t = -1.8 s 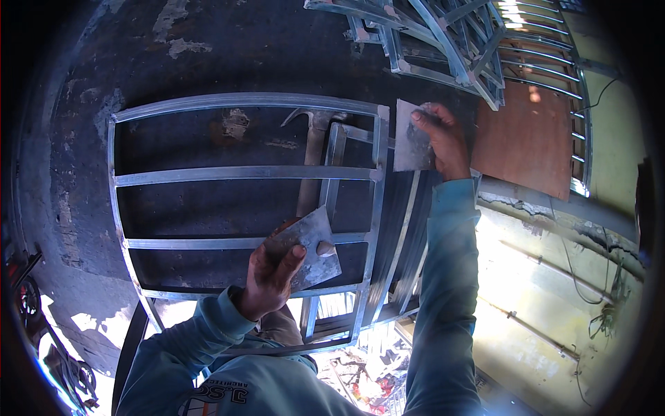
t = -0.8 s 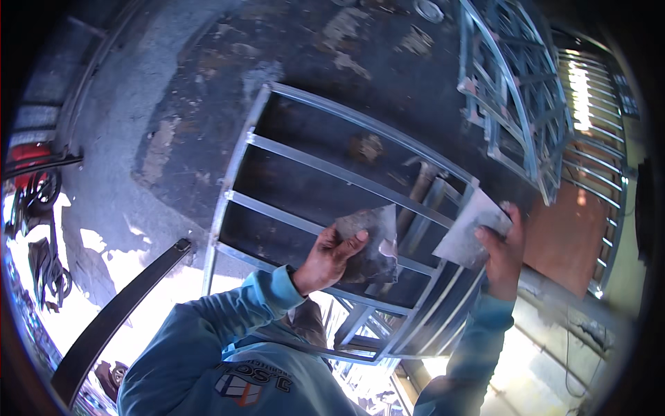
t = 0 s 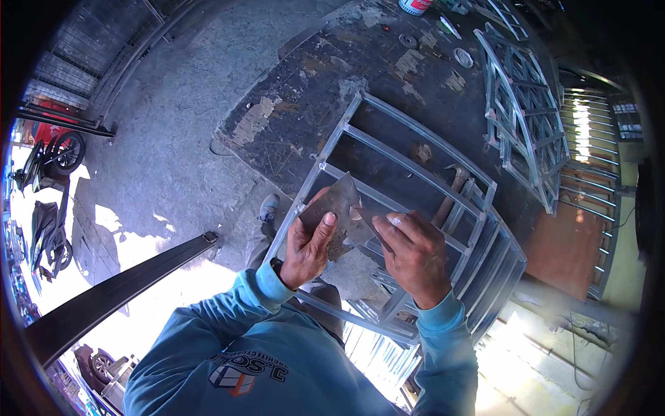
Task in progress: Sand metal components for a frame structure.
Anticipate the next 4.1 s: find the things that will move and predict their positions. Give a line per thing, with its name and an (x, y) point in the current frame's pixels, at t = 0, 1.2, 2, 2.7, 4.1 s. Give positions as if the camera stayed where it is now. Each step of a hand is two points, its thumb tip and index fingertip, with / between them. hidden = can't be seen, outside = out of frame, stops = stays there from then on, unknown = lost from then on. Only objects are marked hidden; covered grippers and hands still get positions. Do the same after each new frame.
metal plate with a blob of pink putty: (337, 216) (278, 164) (278, 168) (248, 141) (234, 153)
plain flat metal scraper: (393, 233) (355, 159) (348, 211) (344, 164) (307, 204)
left hand: (332, 218)/(339, 191) (269, 176)/(281, 154) (271, 160)/(285, 157) (246, 133)/(261, 127) (226, 154)/(244, 153)
right hand: (388, 236)/(381, 218) (361, 147)/(378, 150) (351, 210)/(369, 203) (340, 149)/(339, 147) (320, 202)/(332, 203)

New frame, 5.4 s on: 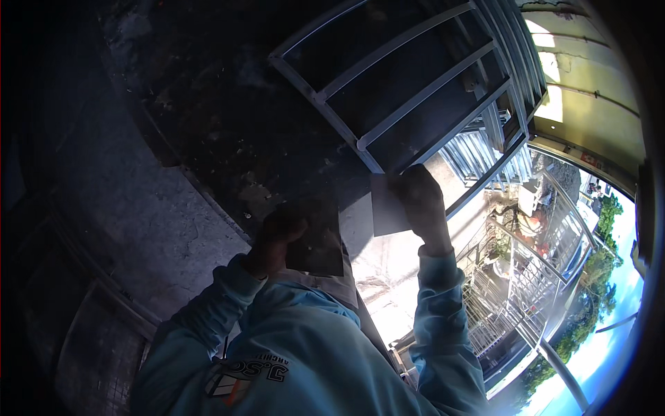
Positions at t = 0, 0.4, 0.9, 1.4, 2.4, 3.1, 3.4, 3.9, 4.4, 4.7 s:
metal plate with a blob of pink putty: (311, 241) (292, 228) (301, 224) (286, 225) (373, 273) (317, 244) (309, 226) (318, 213) (354, 214) (360, 209)
plain flat metal scraper: (396, 204) (389, 156) (422, 182) (394, 132) (410, 288) (374, 210) (383, 211) (395, 214) (391, 248) (394, 239)
left hand: (305, 221)/(318, 201) (279, 218)/(289, 198) (285, 215)/(300, 188) (275, 218)/(283, 193) (369, 282)/(376, 261) (316, 244)/(317, 228) (308, 223)/(310, 215) (317, 212)/(318, 202) (354, 207)/(361, 201) (362, 207)/(361, 202)
right hand: (389, 189)/(392, 180) (393, 143)/(395, 136) (408, 151)/(409, 144) (383, 108)/(376, 95) (409, 303)/(414, 293) (389, 205)/(396, 205) (397, 204)/(404, 208) (405, 206)/(412, 209) (392, 246)/(400, 239) (393, 253)/(400, 244)

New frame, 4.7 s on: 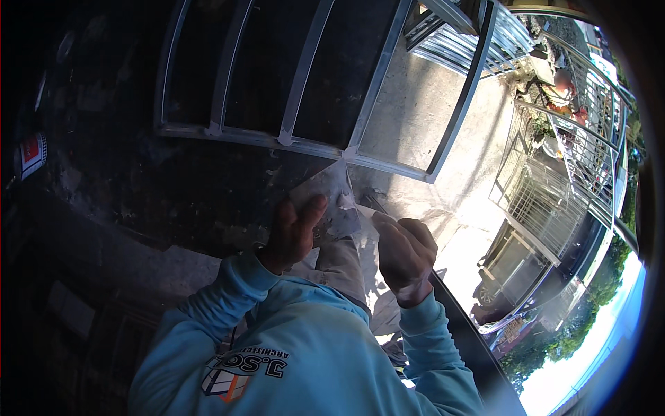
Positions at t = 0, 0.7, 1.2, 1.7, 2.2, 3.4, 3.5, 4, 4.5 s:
metal plate with a blob of pink putty: (325, 203) (336, 228) (275, 194) (279, 196) (286, 197) (305, 263) (307, 267) (346, 325) (237, 294)
plain flat metal scraper: (377, 217) (380, 205) (350, 183) (346, 181) (367, 187) (340, 261) (354, 273) (376, 328) (302, 330)
left hand: (322, 202)/(326, 191) (335, 226)/(340, 200) (266, 197)/(268, 181) (271, 202)/(273, 184) (281, 205)/(285, 184) (290, 247)/(314, 236) (296, 254)/(322, 247) (337, 318)/(357, 309) (232, 304)/(227, 285)
right hand: (384, 232)/(383, 223) (386, 209)/(389, 198) (364, 171)/(374, 175) (363, 167)/(373, 174) (376, 173)/(386, 180) (356, 275)/(352, 265) (355, 299)/(350, 291) (384, 326)/(380, 305) (322, 330)/(306, 341)

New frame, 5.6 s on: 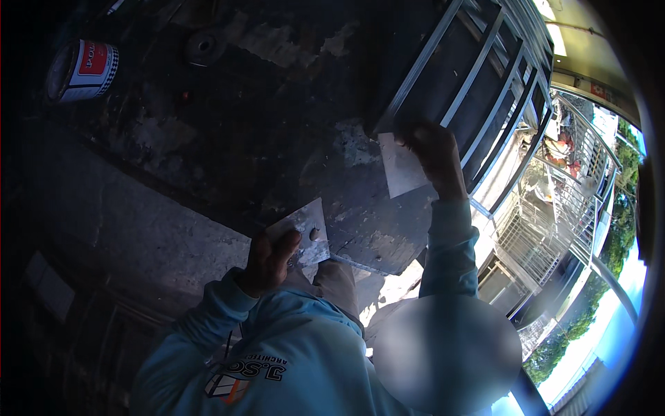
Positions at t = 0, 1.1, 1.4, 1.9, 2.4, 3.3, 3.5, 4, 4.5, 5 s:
metal plate with a blob of pink putty: (299, 234) (334, 219) (313, 213) (305, 235) (331, 210) (290, 204) (288, 204) (298, 205) (301, 213) (291, 214)
plain flat metal scraper: (406, 163) (401, 216) (436, 143) (389, 198) (399, 233) (364, 170) (366, 173) (376, 193) (433, 177) (420, 156)
left hand: (294, 243)/(299, 231) (324, 209)/(335, 189) (303, 206)/(315, 185) (295, 219)/(308, 207) (321, 212)/(328, 192) (282, 210)/(286, 194) (279, 211)/(284, 196) (296, 210)/(301, 194) (287, 199)/(301, 182) (276, 203)/(289, 183)
right hand: (403, 139)/(404, 136) (392, 177)/(400, 172) (422, 110)/(427, 101) (385, 186)/(379, 175) (405, 249)/(401, 237) (391, 165)/(389, 159) (392, 167)/(392, 162) (397, 185)/(395, 177) (438, 152)/(435, 149) (428, 127)/(422, 123)

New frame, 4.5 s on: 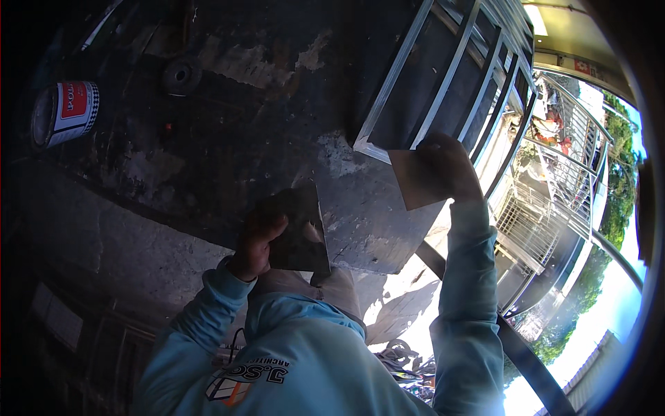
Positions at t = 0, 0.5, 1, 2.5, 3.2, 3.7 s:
metal plate with a blob of pink putty: (294, 229) (284, 230) (319, 242) (318, 245) (306, 243) (296, 240)
plain flat metal scraper: (420, 178) (405, 159) (377, 232) (401, 157) (420, 143) (387, 166)
left hand: (278, 217)/(290, 198) (268, 222)/(279, 200) (313, 245)/(328, 216) (321, 251)/(323, 229) (309, 247)/(310, 222) (301, 241)/(304, 217)
right hand: (422, 152)/(420, 149) (411, 129)/(405, 125) (376, 258)/(365, 250) (381, 121)/(383, 120) (406, 109)/(409, 100) (396, 149)/(396, 147)

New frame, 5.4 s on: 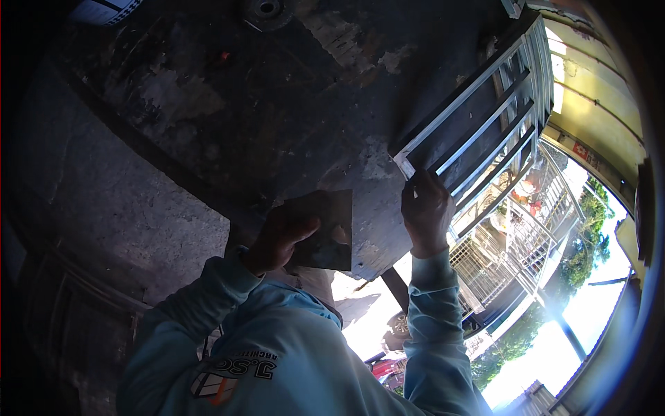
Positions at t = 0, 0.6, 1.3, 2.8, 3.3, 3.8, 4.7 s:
metal plate with a blob of pink putty: (319, 230) (375, 309) (423, 321) (518, 221) (522, 207) (526, 191) (531, 180)
plain flat metal scraper: (418, 198) (406, 318) (428, 317) (530, 218) (547, 202) (542, 119) (553, 156)
left hand: (317, 222)/(327, 204) (383, 302)/(388, 305) (432, 315)/(430, 314) (511, 225)/(521, 221) (524, 209)/(522, 196) (527, 192)/(524, 180) (531, 181)/(523, 167)
right hand: (415, 185)/(416, 187) (406, 315)/(410, 308) (436, 321)/(433, 312) (531, 217)/(533, 211) (550, 202)/(551, 196) (545, 115)/(547, 107) (546, 157)/(544, 170)

